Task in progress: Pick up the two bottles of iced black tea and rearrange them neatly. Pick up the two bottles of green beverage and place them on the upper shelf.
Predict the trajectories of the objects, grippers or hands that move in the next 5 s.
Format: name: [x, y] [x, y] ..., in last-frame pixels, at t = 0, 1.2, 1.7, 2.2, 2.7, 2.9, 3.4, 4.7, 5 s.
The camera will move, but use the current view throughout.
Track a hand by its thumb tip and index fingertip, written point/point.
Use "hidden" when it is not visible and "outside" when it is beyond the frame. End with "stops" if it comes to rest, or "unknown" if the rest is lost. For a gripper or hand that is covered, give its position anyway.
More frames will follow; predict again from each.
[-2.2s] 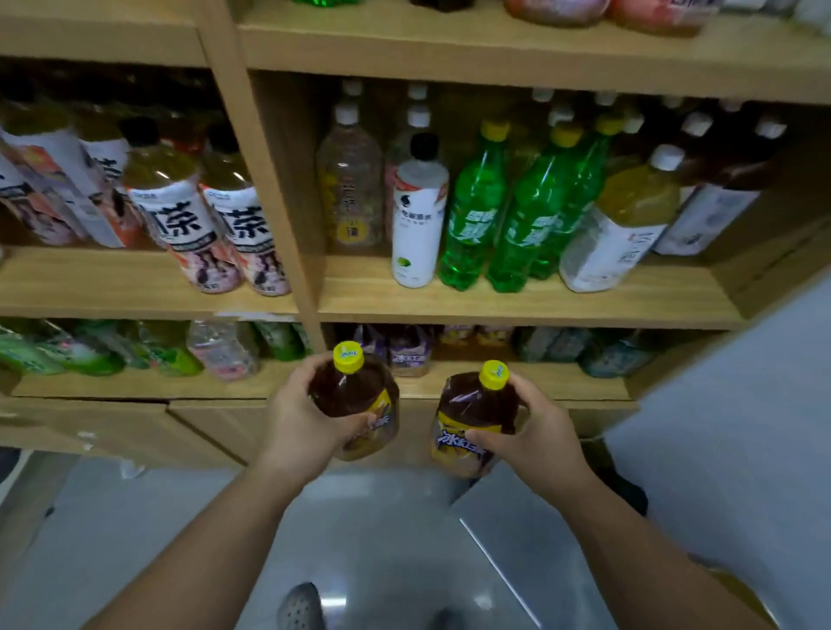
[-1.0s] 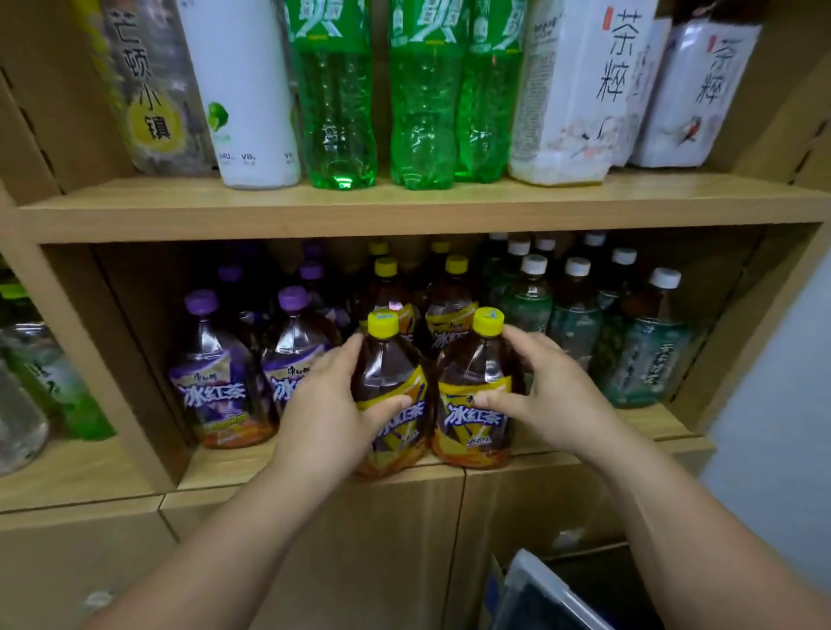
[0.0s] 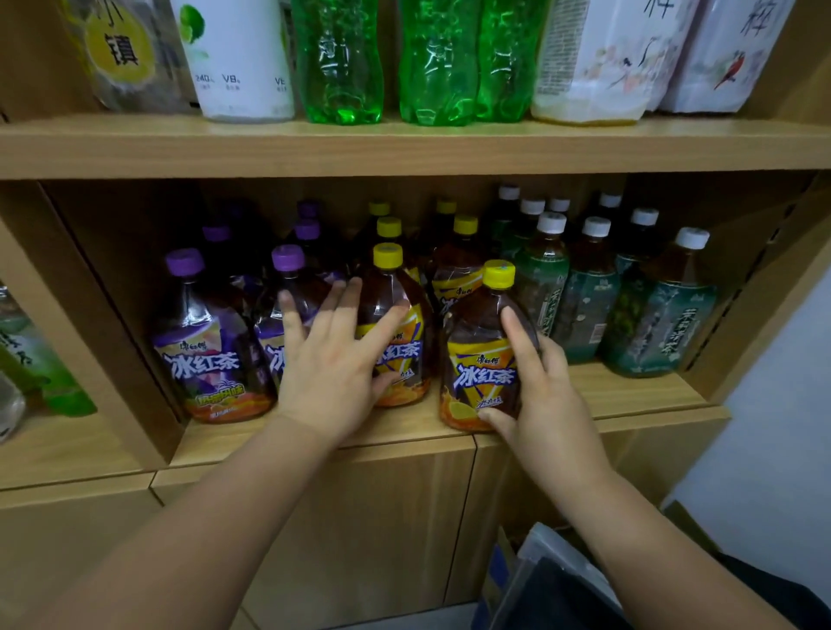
iced black tea bottle with yellow cap: [392, 329] [394, 318] [401, 291] stops
iced black tea bottle with yellow cap: [484, 351] [468, 319] [483, 308] stops
green Sprite bottle: [338, 45] [338, 45] [338, 45] [338, 45] [338, 45] [338, 45] [338, 45] outside hidden
green Sprite bottle: [438, 45] [438, 45] [438, 45] [438, 45] [438, 45] [438, 45] [438, 45] outside hidden
golden tea bottle with white label: [610, 55] [610, 55] [610, 55] [610, 55] [614, 30] [610, 36] outside outside outside
left hand: [391, 376]/[393, 298] [400, 380]/[401, 299] [351, 37]/[318, 124] outside outside outside outside unknown
right hand: [477, 408]/[519, 307] [463, 385]/[491, 279] [606, 115]/[608, 115] outside outside outside outside unknown

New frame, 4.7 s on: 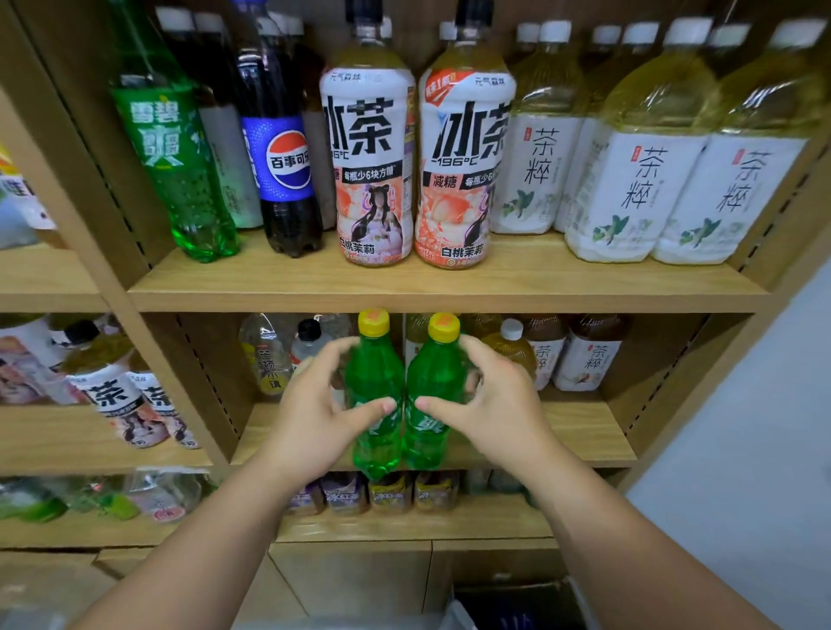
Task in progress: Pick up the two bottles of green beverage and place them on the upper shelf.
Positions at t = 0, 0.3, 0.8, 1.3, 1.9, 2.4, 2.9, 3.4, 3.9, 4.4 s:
green Sprite bottle: [375, 396] [411, 360] outside hidden hidden hidden hidden hidden hidden hidden
green Sprite bottle: [434, 394] [479, 355] outside outside outside outside outside outside outside outside
left hand: [392, 400]/[364, 338] [428, 351]/[414, 276] outside unknown
right hand: [416, 401]/[444, 335] [463, 354]/[497, 250] outside unknown

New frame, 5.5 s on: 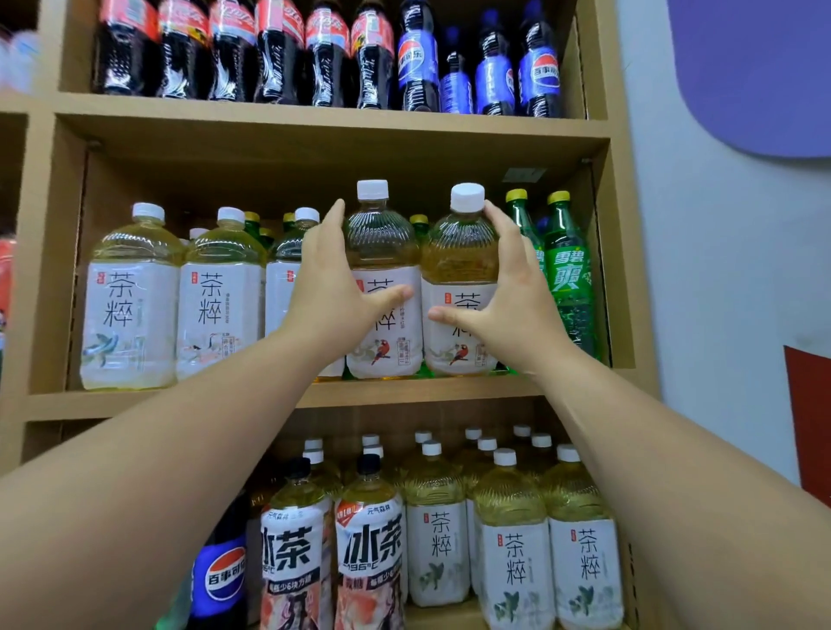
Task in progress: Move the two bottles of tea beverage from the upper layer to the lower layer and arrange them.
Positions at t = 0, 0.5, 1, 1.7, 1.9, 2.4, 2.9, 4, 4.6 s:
amber tea bottle with red bird label: [382, 286] [407, 321] outside outside outside outside outside outside outside
amber tea bottle with red bird label: [461, 286] [520, 303] outside outside outside outside outside outside outside
left hand: [409, 283]/[344, 199] [433, 292]/[382, 234] outside/[418, 553] outside outside outside outside outside outside
right hand: [429, 309]/[483, 207] [490, 317]/[566, 219] outside/[661, 551] outside outside outside outside outside outside

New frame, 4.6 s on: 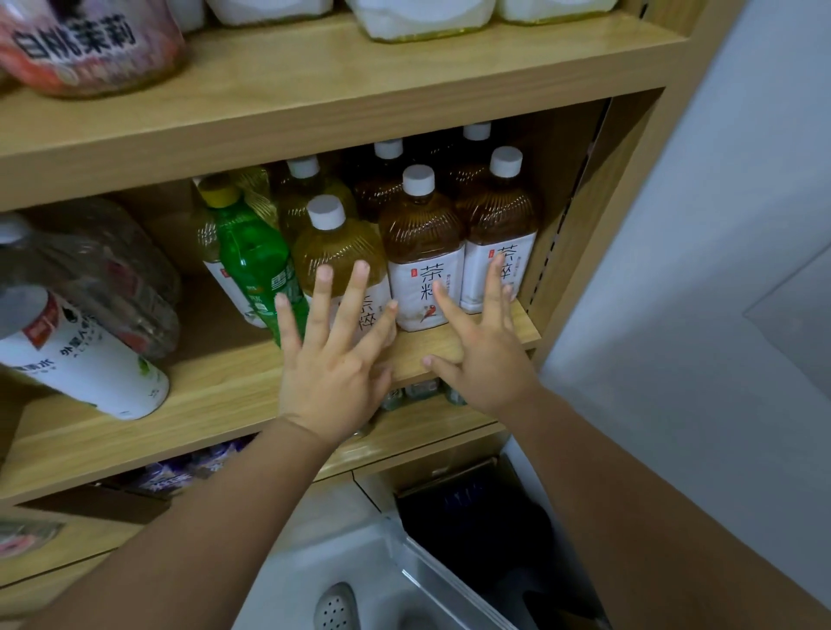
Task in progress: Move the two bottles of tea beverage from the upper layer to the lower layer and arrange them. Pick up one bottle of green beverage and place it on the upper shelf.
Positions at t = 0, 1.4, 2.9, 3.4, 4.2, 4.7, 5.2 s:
green Sprite bottle: [257, 264] [230, 314] hidden hidden hidden hidden hidden
amber tea bottle with red bird label: [423, 251] [410, 271] stops
amber tea bottle with red bird label: [497, 234] [481, 260] stops
left hand: [382, 365]/[383, 298] [276, 334]/[242, 303] unknown
right hand: [423, 357]/[438, 280] [339, 306]/[365, 253] unknown

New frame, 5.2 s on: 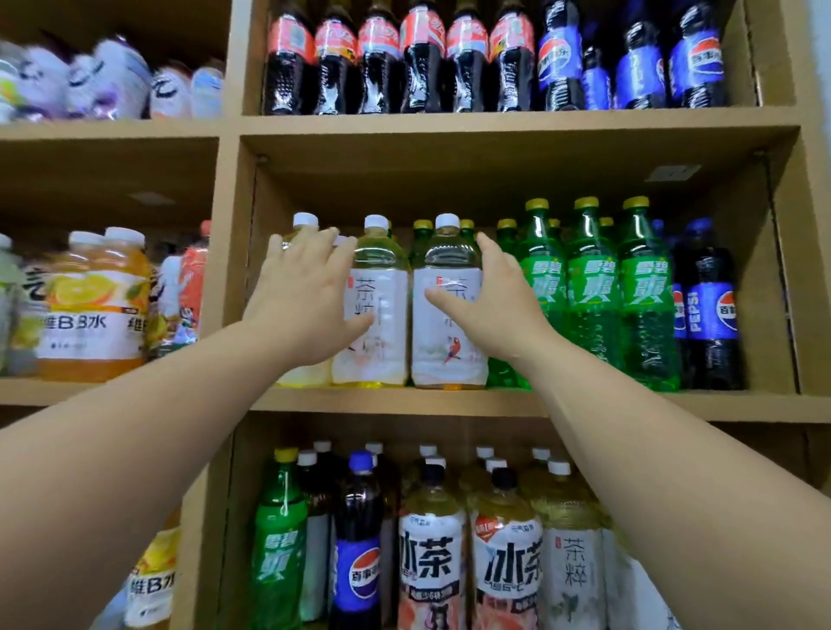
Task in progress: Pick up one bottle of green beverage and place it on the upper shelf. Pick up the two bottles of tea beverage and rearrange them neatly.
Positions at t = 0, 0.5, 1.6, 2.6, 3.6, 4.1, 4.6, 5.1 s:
yellow tea bottle with white floral label: [373, 305] [373, 308] [399, 339] [605, 613] [594, 592] stops
amber tea bottle with red bird label: [448, 305] [442, 305] [545, 321] outside outside outside outside outside
left hand: [379, 307]/[351, 231] [404, 287]/[360, 237] [418, 315]/[362, 248] [647, 616]/[581, 514] outside outside outside outside
right hand: [429, 286]/[480, 231] [405, 304]/[485, 242] [523, 306]/[597, 259] outside outside outside outside outside

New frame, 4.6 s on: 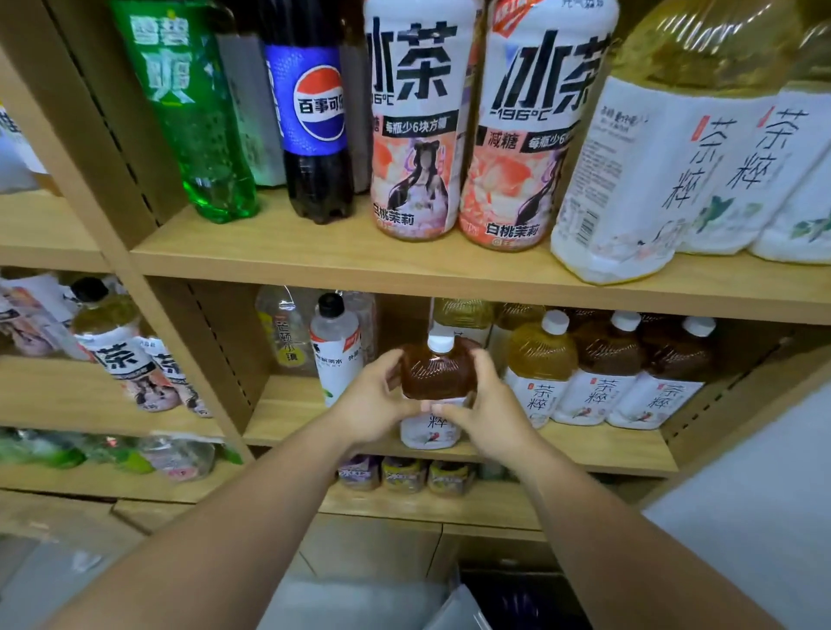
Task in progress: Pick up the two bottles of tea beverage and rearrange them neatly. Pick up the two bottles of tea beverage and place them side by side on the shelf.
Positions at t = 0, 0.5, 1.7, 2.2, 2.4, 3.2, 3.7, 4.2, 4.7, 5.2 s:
amber tea bottle with red bird label: [435, 390] [429, 385] [413, 383] stops
white drink bottle with black cap: [336, 348] [332, 353] [108, 429] outside outside outside outside hidden hidden hidden
peach iced tea bottle with black cap: [418, 104] [418, 104] [418, 104] [418, 104] [418, 104] [418, 104] [418, 104] [418, 104] [426, 88] [387, 91]
peach iced tea bottle with black cap: [532, 114] [532, 114] [532, 114] [532, 114] [532, 114] [532, 114] [532, 114] [532, 114] [532, 94] [509, 88]
left hand: [428, 411]/[425, 364] [346, 383]/[302, 351] [151, 448]/[125, 397] outside outside outside [5, 281]/[20, 250] [356, 206]/[339, 122] [444, 159]/[391, 99] [411, 173]/[330, 84]
right hand: [429, 407]/[454, 344] [425, 402]/[469, 350] [145, 423]/[139, 392] [37, 402]/[59, 376] [7, 381]/[37, 363] outside/[2, 322] [91, 269]/[135, 251] [433, 190]/[495, 142] [489, 160]/[583, 109] [460, 161]/[538, 115]

